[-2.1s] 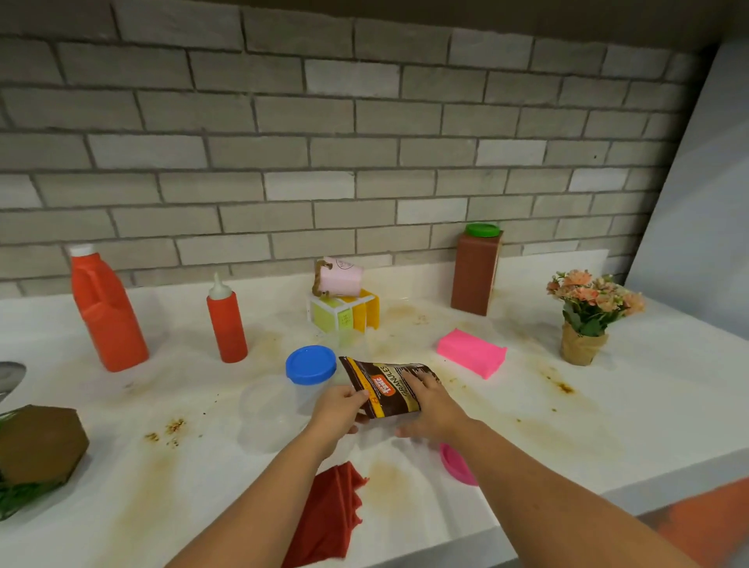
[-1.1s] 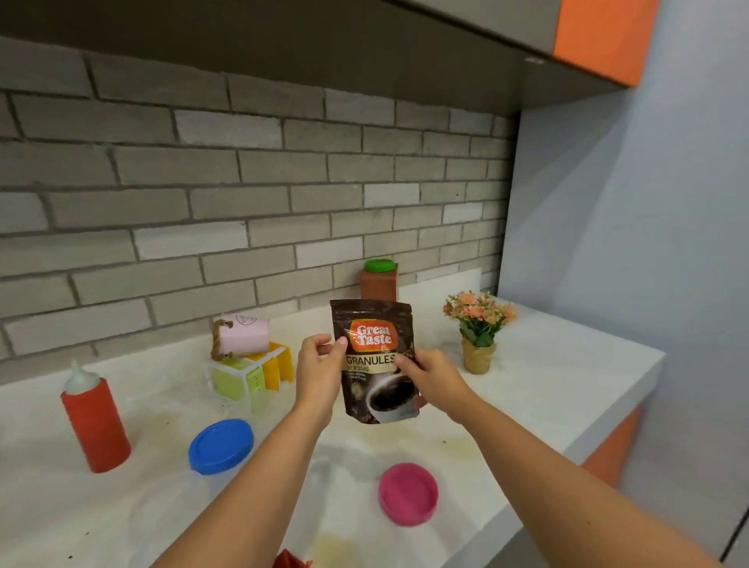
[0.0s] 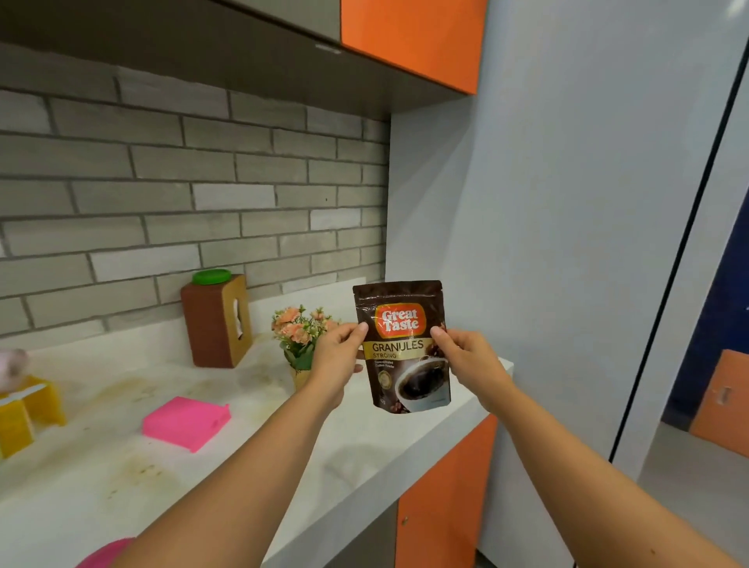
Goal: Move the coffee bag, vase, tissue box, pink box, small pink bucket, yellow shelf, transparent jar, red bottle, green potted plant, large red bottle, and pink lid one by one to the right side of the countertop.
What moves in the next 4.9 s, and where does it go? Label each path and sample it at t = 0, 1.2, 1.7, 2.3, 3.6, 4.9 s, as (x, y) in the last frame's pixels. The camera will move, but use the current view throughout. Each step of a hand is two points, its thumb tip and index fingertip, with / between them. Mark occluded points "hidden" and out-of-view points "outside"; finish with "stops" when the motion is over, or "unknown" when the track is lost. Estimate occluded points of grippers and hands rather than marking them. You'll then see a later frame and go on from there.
brown coffee bag: (404, 347) (393, 266) (382, 280) (371, 278) (363, 284) (365, 276)
left hand: (362, 322)/(370, 327) (368, 254)/(373, 258) (361, 269)/(363, 273) (355, 271)/(356, 275) (350, 274)/(341, 273) (322, 270)/(312, 271)
right hand: (433, 325)/(423, 348) (412, 258)/(407, 262) (394, 271)/(394, 277) (383, 268)/(379, 271) (371, 282)/(374, 287) (343, 319)/(321, 305)

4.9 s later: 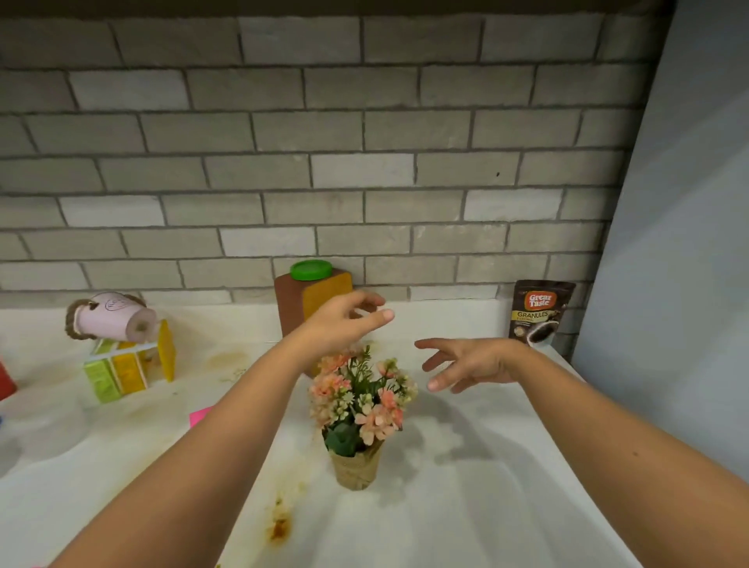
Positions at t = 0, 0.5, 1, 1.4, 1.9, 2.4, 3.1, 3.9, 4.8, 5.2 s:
small vase of peach flowers: (357, 418) (357, 418) (360, 416) (419, 387) (526, 343) (564, 336) (558, 325) (557, 325) stops
brown tissue box with yellow top: (309, 305) (309, 305) (309, 305) (309, 305) (309, 305) (309, 305) (309, 305) (309, 305) (309, 305) (322, 326)
left hand: (393, 307)/(388, 301) (313, 436)/(313, 381) (355, 463)/(348, 419) (414, 422)/(412, 395) (527, 377)/(519, 354) (568, 370)/(549, 343) (563, 357)/(546, 335) (543, 354)/(527, 338) (409, 299)/(405, 295) (314, 288)/(293, 285)
right hand: (427, 391)/(416, 348) (375, 474)/(379, 420) (351, 478)/(359, 431) (416, 431)/(420, 400) (533, 371)/(531, 351) (566, 371)/(565, 346) (557, 356)/(557, 338) (558, 356)/(562, 337) (442, 360)/(444, 356) (348, 294)/(355, 284)

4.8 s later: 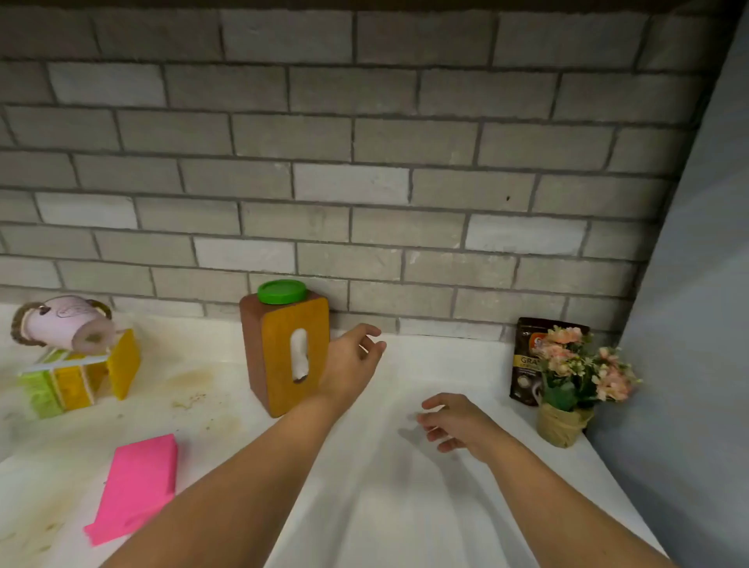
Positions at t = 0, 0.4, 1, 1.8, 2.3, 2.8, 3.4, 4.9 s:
brown tissue box with yellow top: (287, 351) (293, 355) (298, 364) (304, 335) (440, 382) (549, 487) (573, 487) (589, 476)
green round lid: (282, 290) (282, 290) (280, 289) (347, 263) (482, 298) (594, 412) (636, 450) (619, 433)
left hand: (381, 339)/(378, 333) (271, 316)/(248, 309) (278, 332)/(246, 294) (283, 319)/(258, 277) (406, 357)/(387, 344) (533, 458)/(518, 464) (582, 479)/(541, 499) (594, 477)/(536, 425)
right hand: (415, 418)/(420, 411) (312, 325)/(324, 314) (244, 298)/(283, 263) (310, 257)/(356, 234) (449, 297)/(494, 265) (570, 418)/(600, 376) (618, 453)/(671, 419) (618, 432)/(654, 399)

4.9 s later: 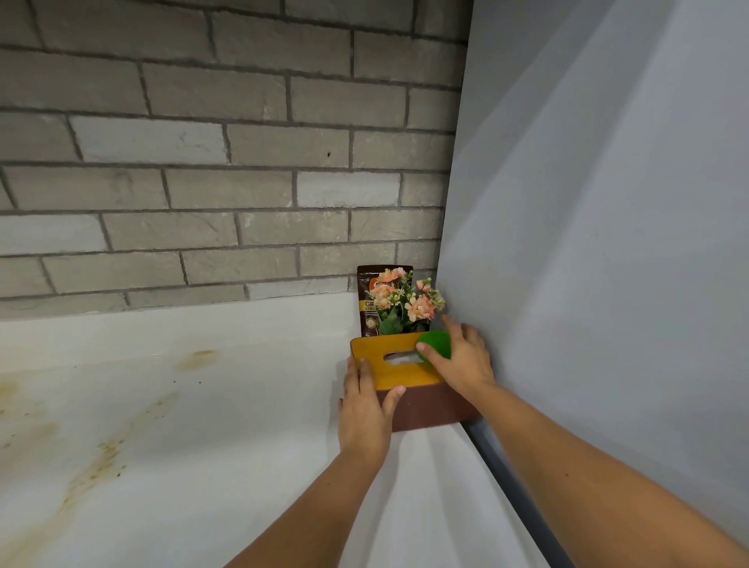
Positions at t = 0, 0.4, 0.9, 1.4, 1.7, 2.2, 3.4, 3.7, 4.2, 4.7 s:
pink plastic box: hidden outside outside outside outside outside (380, 346) (395, 349) (394, 350) (415, 343)
left hand: (399, 380)/(361, 351) (339, 363)/(311, 340) (75, 419)/(66, 392) outside outside outside (352, 378)/(355, 371) (375, 376)/(375, 368) (366, 372)/(367, 365) (258, 359)/(269, 362)
right hand: (419, 341)/(446, 312) (379, 322)/(395, 300) (172, 371)/(194, 342) outside outside outside (391, 367)/(400, 357) (409, 365)/(419, 357) (410, 349)/(423, 335) (305, 337)/(313, 324)

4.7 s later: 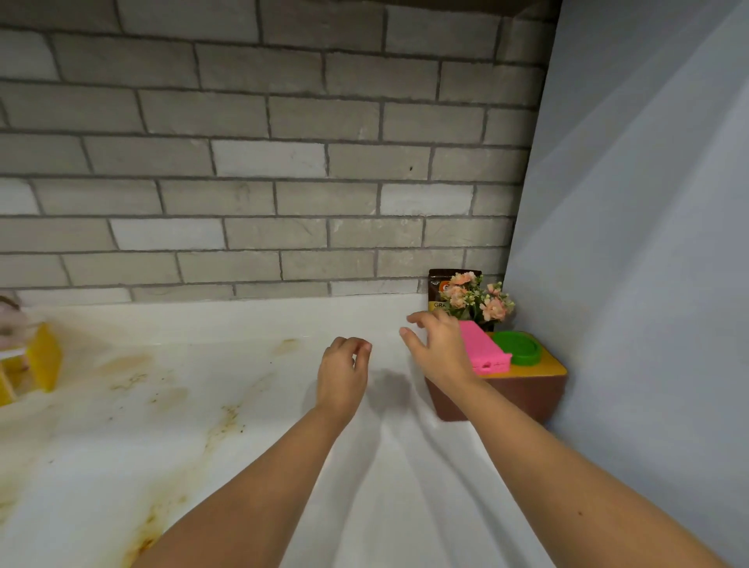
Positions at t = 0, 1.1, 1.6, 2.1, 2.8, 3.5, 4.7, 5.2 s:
small pink bucket with rope handles: (9, 322) (9, 322) (9, 322) (10, 323) (78, 304) (309, 334) (386, 316) (401, 325)
left hand: (362, 342)/(368, 346) outside outside outside outside/(2, 290) (242, 307)/(259, 313) (350, 318)/(358, 315) (374, 313)/(376, 313)
right hand: (404, 325)/(407, 316) (78, 355)/(97, 346) outside/(25, 325) outside/(25, 301) outside/(59, 295) (236, 360)/(315, 319) (397, 287)/(412, 281) (404, 294)/(411, 306)

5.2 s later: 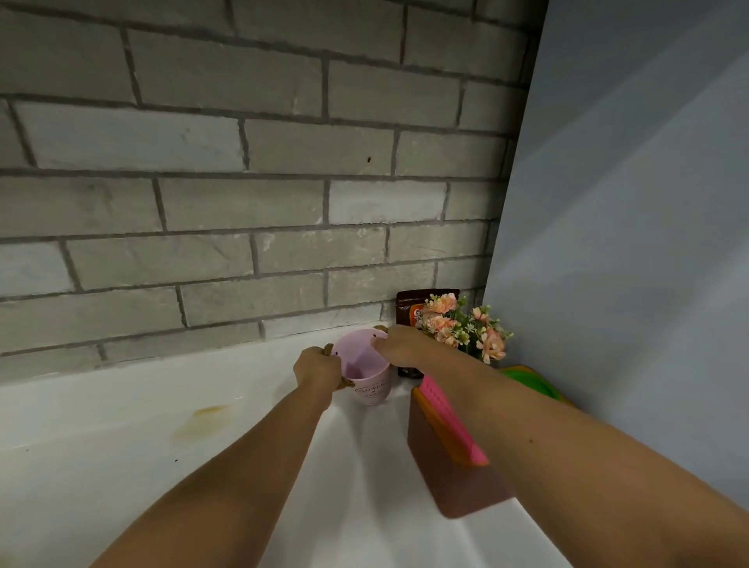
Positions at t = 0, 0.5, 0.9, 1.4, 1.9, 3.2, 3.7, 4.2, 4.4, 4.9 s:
small pink bucket with rope handles: (365, 367) (381, 372) stops
small yellow and green shelf: outside outside outside outside outside outside outside outside outside (142, 530)
left hand: (330, 361)/(331, 358) (351, 363)/(350, 362) (329, 335)/(327, 343) (240, 336)/(247, 355) outside outside outside outside outside outside
right hand: (373, 335)/(380, 347) (383, 350)/(388, 354) (374, 329)/(382, 342) (288, 340)/(302, 332) outside/(42, 459) outside outside outside outside outside

